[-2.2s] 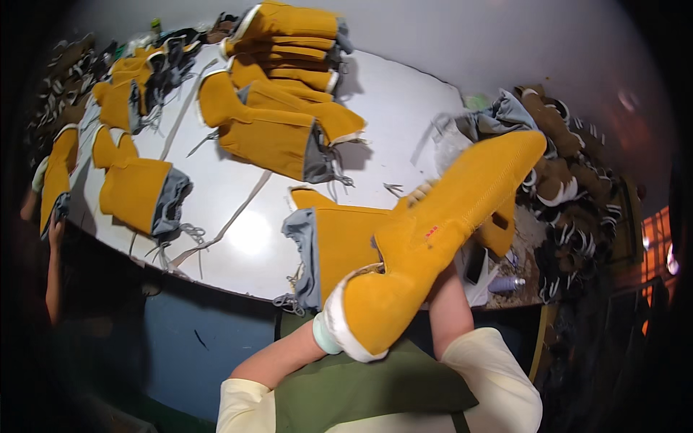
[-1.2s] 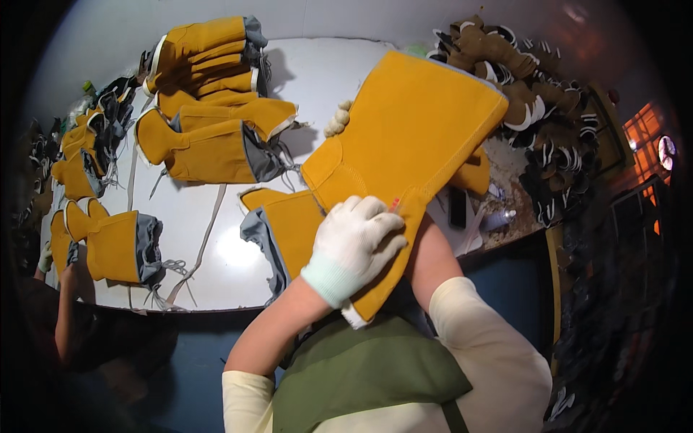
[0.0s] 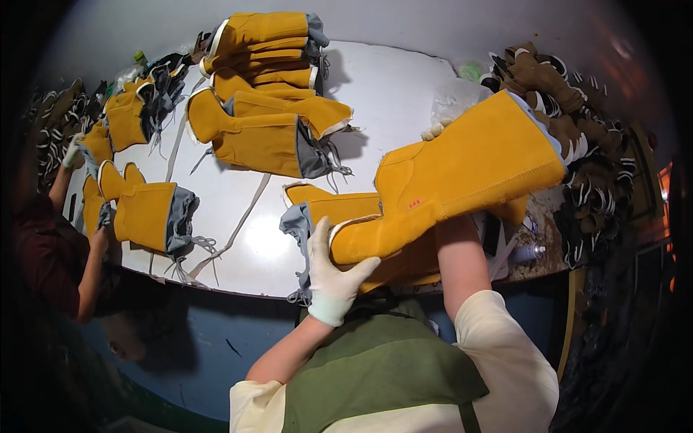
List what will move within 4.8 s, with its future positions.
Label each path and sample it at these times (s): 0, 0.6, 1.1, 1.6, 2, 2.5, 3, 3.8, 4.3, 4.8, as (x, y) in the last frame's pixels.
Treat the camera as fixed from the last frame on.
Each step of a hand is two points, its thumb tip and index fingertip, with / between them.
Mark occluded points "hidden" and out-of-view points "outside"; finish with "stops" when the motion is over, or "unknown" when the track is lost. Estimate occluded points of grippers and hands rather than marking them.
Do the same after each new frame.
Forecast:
tall yellow boot upper with grey cuff: (444, 179) (448, 183) (453, 181) (464, 188) (459, 200) (441, 191) (425, 195) (421, 195) (417, 196) (395, 180)
left hand: (373, 259)/(328, 221) (348, 246)/(348, 233) (351, 248)/(351, 232) (365, 294)/(378, 292) (390, 223)/(383, 197) (373, 187)/(368, 183) (374, 194)/(368, 184) (364, 194)/(354, 155) (358, 187)/(345, 149) (325, 155)/(333, 133)
right hand: (474, 135)/(451, 124) (475, 138)/(457, 129) (481, 138)/(461, 128) (473, 134)/(455, 125) (477, 139)/(460, 131) (468, 138)/(444, 129) (521, 184)/(502, 167) (520, 180)/(502, 169) (492, 181)/(486, 162) (474, 155)/(466, 145)

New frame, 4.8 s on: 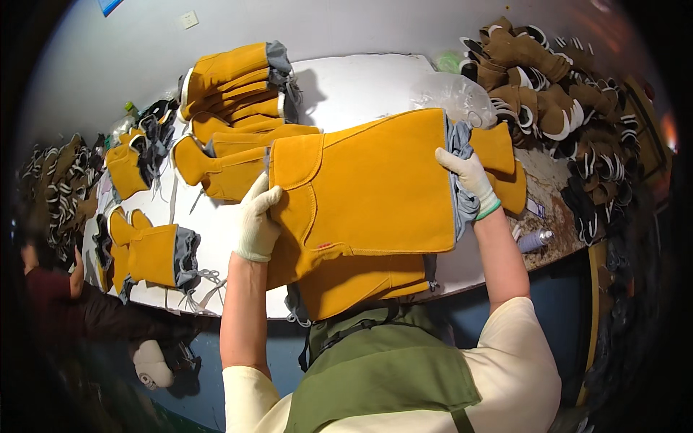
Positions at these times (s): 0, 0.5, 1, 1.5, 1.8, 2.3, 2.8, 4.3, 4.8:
tall yellow boot upper with grey cuff: (352, 197) (341, 172) (344, 177) (355, 251) (353, 256) (349, 268) (335, 291) (286, 322) (291, 306)
left hand: (276, 188)/(286, 163) (263, 173)/(267, 142) (279, 222)/(291, 213) (311, 301)/(313, 291) (307, 313)/(300, 273) (314, 331)/(298, 315) (308, 339)/(294, 341) (229, 345)/(214, 322) (250, 334)/(228, 308)
right hand: (437, 154)/(430, 144) (440, 142)/(439, 127) (453, 155)/(452, 140) (432, 238)/(431, 217) (444, 225)/(426, 223) (441, 273)/(450, 268) (444, 292)/(452, 288) (394, 310)/(379, 291) (418, 317)/(405, 290)

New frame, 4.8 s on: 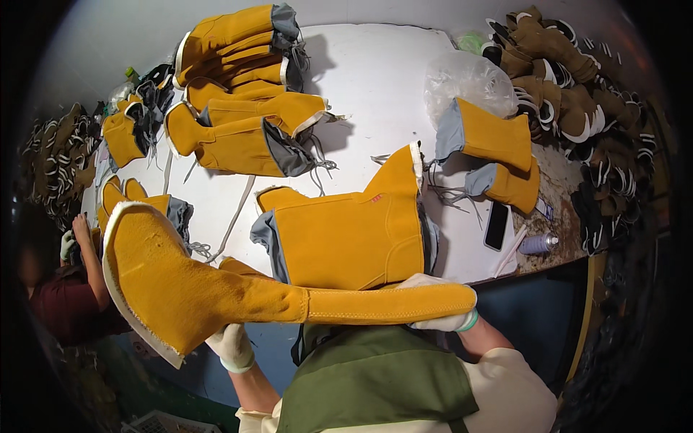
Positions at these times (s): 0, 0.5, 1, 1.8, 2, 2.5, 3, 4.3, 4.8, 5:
tall yellow boot upper with grey cuff: (276, 300) (285, 268) (333, 210) (223, 267) (223, 281) (280, 276) (244, 284) (242, 264) stops
tall yellow boot upper with grey cuff: (230, 146) (230, 146) (230, 146) (230, 146) (230, 146) (230, 146) (230, 146) (204, 132) (220, 113) (261, 124)
left hand: (234, 323)/(212, 295) (239, 279)/(224, 251) (301, 274)/(289, 208) (176, 316)/(177, 264) (175, 332)/(177, 283) (222, 300)/(240, 257) (192, 306)/(199, 263) (203, 246)/(195, 234) (220, 192)/(216, 177) (212, 181)/(213, 169)
right hand: (410, 325)/(399, 295) (409, 335)/(401, 311) (321, 327)/(302, 298) (313, 302)/(310, 263) (316, 288)/(326, 231) (353, 254)/(352, 222) (300, 247)/(308, 212) (250, 107)/(255, 92) (294, 144)/(294, 130) (325, 174)/(323, 159)

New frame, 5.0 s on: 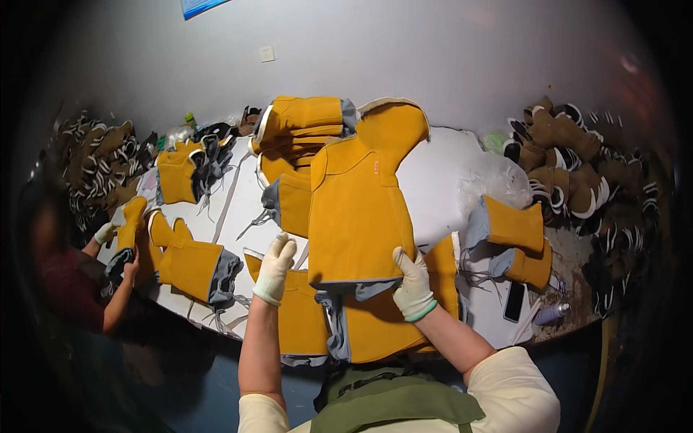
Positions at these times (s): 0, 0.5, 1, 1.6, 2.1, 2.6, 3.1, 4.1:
tall yellow boot upper with grey cuff: (357, 206) (354, 194) (217, 142) (283, 228) (309, 243) (382, 300) (406, 275) (402, 311)
left hand: (293, 242)/(288, 233) (289, 200)/(290, 194) (157, 153)/(172, 137) (210, 201)/(215, 200) (245, 215)/(246, 210) (345, 267)/(343, 265) (366, 292)/(368, 281) (365, 337)/(360, 324)
right hand: (396, 249)/(393, 239) (377, 279)/(373, 249) (330, 331)/(334, 260) (386, 300)/(369, 267) (367, 299)/(360, 271) (415, 322)/(403, 320) (438, 236)/(429, 236) (396, 277)/(398, 278)

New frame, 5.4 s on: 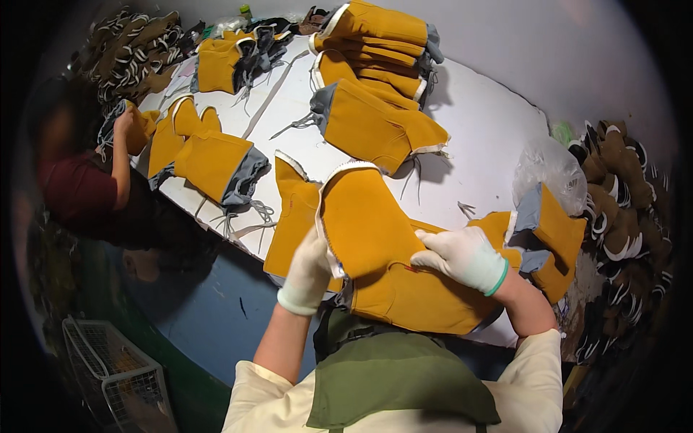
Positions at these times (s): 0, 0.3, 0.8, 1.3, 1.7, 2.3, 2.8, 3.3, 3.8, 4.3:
tall yellow boot upper with grey cuff: (395, 271) (388, 274) (390, 274) (394, 278) (405, 282) (409, 282) (410, 262) (403, 261) (431, 268) (421, 270)
left hand: (331, 239)/(344, 213) (327, 231)/(333, 207) (329, 202)/(337, 208) (303, 201)/(332, 196) (361, 263)/(370, 249) (374, 246)/(358, 255) (357, 206)/(364, 198) (330, 202)/(348, 161) (363, 200)/(344, 159) (360, 209)/(355, 194)
right hand: (415, 264)/(422, 238) (410, 271)/(416, 238) (407, 272)/(413, 238) (406, 258)/(411, 245) (410, 239)/(414, 240) (409, 240)/(414, 240) (435, 248)/(429, 223) (385, 221)/(386, 171) (410, 214)/(416, 189) (393, 227)/(402, 209)

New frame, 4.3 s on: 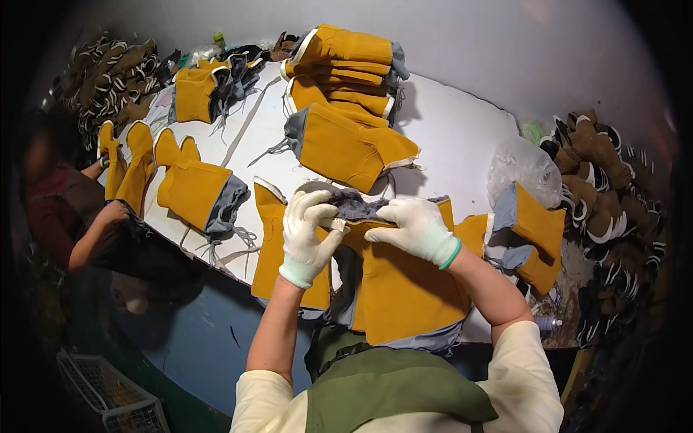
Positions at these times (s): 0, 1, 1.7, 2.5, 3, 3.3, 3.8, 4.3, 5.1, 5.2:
left hand: (338, 224)/(332, 210) (326, 230)/(325, 220) (318, 218)/(320, 214) (327, 221)/(327, 215) stops
right hand: (371, 238)/(379, 221) (361, 233)/(363, 218) (357, 229)/(359, 218) (360, 214)/(361, 215) (358, 216)/(358, 213) (351, 219)/(345, 202) (358, 222)/(353, 207) (355, 225)/(339, 201) (354, 220)/(351, 207) (355, 220)/(353, 208)

